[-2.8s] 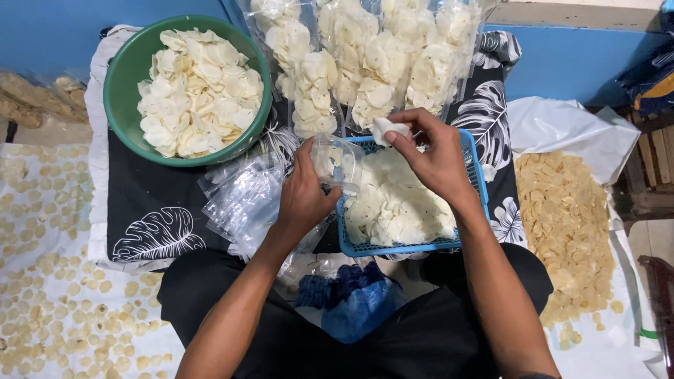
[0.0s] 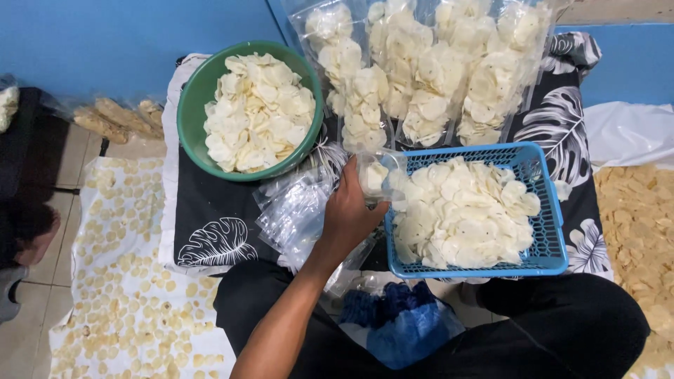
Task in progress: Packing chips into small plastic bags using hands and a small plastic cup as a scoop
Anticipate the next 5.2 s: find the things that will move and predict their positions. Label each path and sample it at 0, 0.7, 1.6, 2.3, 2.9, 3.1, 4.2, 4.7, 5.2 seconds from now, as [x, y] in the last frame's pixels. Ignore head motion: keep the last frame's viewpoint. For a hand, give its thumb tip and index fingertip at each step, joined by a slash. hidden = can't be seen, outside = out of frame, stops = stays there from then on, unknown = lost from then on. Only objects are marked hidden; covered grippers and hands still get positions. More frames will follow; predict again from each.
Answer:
white round chip: hidden hidden hidden hidden hidden hidden [432, 167] [381, 177] hidden
left hand: [384, 201]/[357, 157] [379, 196]/[351, 153] [376, 198]/[350, 156] [384, 198]/[342, 148] [375, 191]/[347, 152] [375, 194]/[348, 155] [375, 202]/[350, 160] stops

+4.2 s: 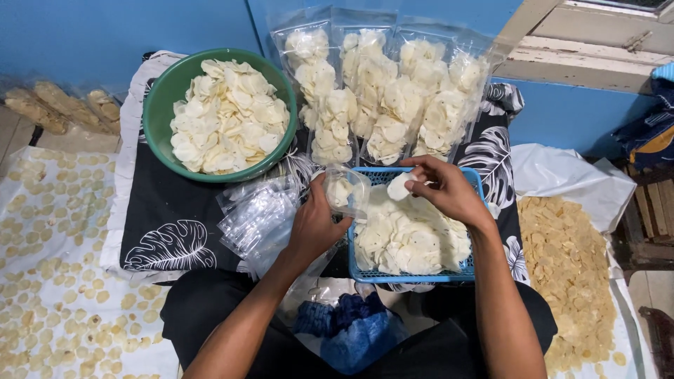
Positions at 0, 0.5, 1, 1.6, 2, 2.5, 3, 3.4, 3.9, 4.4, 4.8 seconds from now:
small clear plastic bag with chips: [342, 193] [344, 192] [344, 195] [341, 192] [341, 193] [343, 190] [343, 191] [340, 190] [336, 181] [330, 183] [335, 187]
white round chip: [400, 186] [357, 192] hidden hidden hidden hidden hidden hidden hidden hidden hidden
left hand: [347, 217]/[324, 176] [348, 216]/[325, 175] [346, 218]/[326, 174] [347, 214]/[324, 175] [346, 215]/[323, 176] [350, 215]/[327, 175] [350, 217]/[328, 176] [348, 214]/[328, 175] [344, 201]/[316, 166] [335, 205]/[307, 161] [350, 206]/[311, 160]
right hand: [411, 186]/[405, 167] [371, 189]/[368, 177] [409, 183]/[405, 172] [387, 211]/[386, 199] [391, 198]/[388, 185] [393, 199]/[389, 193] [377, 183]/[365, 158] [377, 197]/[350, 181] [422, 184]/[420, 169] [418, 193]/[418, 176] [415, 195]/[407, 184]

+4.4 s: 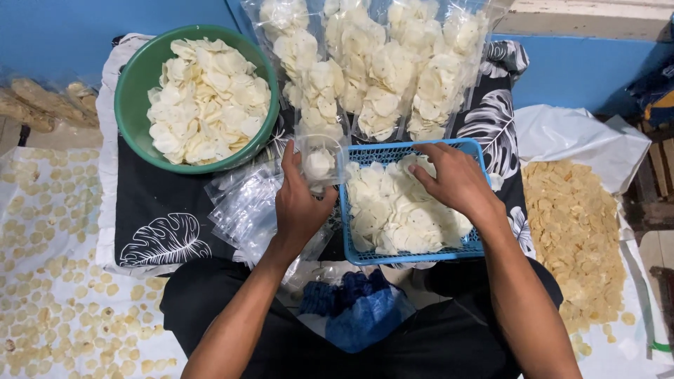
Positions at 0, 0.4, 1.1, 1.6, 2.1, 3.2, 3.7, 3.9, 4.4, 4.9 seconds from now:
small clear plastic bag with chips: [319, 164] [324, 169] [331, 176] [332, 176] [333, 175] [327, 166] stops
left hand: [326, 187]/[291, 142] [343, 187]/[297, 140] [341, 199]/[314, 158] [341, 198]/[314, 158] [343, 200]/[316, 159] [331, 188]/[304, 146] [350, 194]/[310, 147] [348, 194]/[309, 147] [347, 193]/[310, 147] [341, 192]/[307, 146]
right hand: [415, 169]/[415, 149] [413, 170]/[403, 158] [389, 173]/[388, 164] [366, 181]/[366, 170] [377, 165]/[372, 163] [398, 151]/[392, 139] [387, 186]/[383, 182] [402, 208]/[397, 193] [405, 205]/[404, 170] [407, 196]/[399, 190]

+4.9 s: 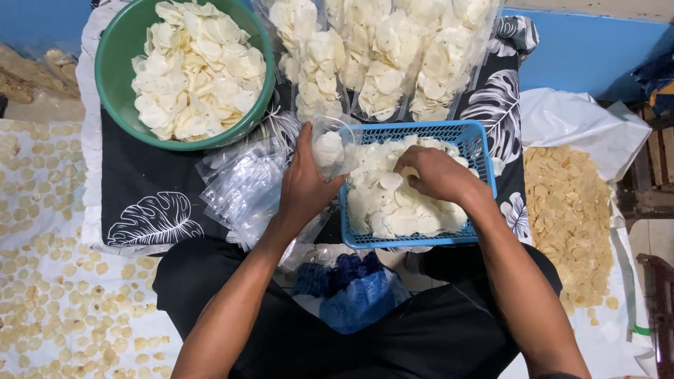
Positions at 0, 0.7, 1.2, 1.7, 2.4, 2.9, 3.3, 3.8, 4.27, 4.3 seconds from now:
white round chip: hidden hidden hidden [391, 138] [332, 151] hidden hidden hidden hidden hidden
right hand: [410, 179]/[401, 173] [404, 168]/[402, 164] [394, 170]/[383, 155] [397, 146]/[399, 129] [408, 141]/[401, 127] [396, 160]/[390, 150] [404, 153]/[406, 149] [385, 190]/[372, 178] [396, 190]/[391, 183] [396, 190]/[392, 183]

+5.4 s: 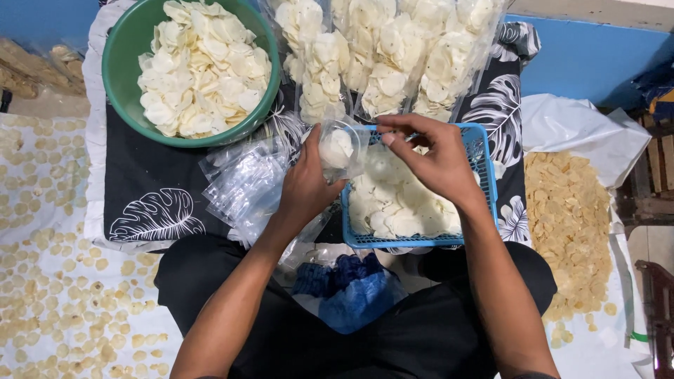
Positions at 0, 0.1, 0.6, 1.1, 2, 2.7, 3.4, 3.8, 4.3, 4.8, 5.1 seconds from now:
right hand: [385, 139]/[379, 118] [401, 135]/[395, 116] [386, 177]/[381, 157] [404, 148]/[401, 145] [415, 163]/[411, 148] [397, 159]/[401, 155] [409, 147]/[406, 142] [403, 168]/[403, 152] [401, 156]/[400, 147] [403, 155]/[397, 150] [403, 153]/[396, 153]

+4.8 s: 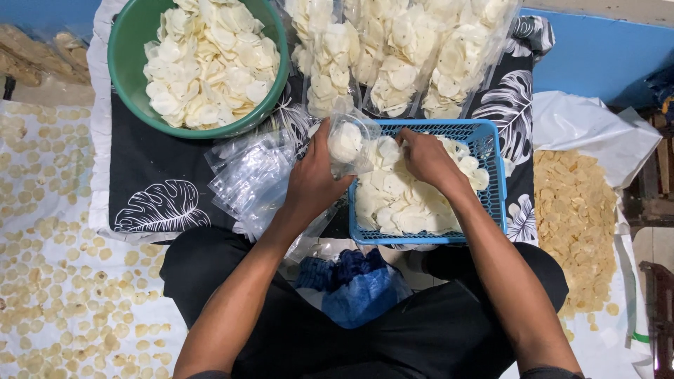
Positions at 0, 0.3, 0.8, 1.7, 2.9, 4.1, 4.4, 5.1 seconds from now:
right hand: [406, 151]/[400, 147] [406, 149]/[399, 149] [408, 150]/[397, 150] [405, 158]/[401, 148] [411, 150]/[415, 148] [383, 169]/[382, 163] [381, 175]/[381, 170] [392, 161]/[391, 156]

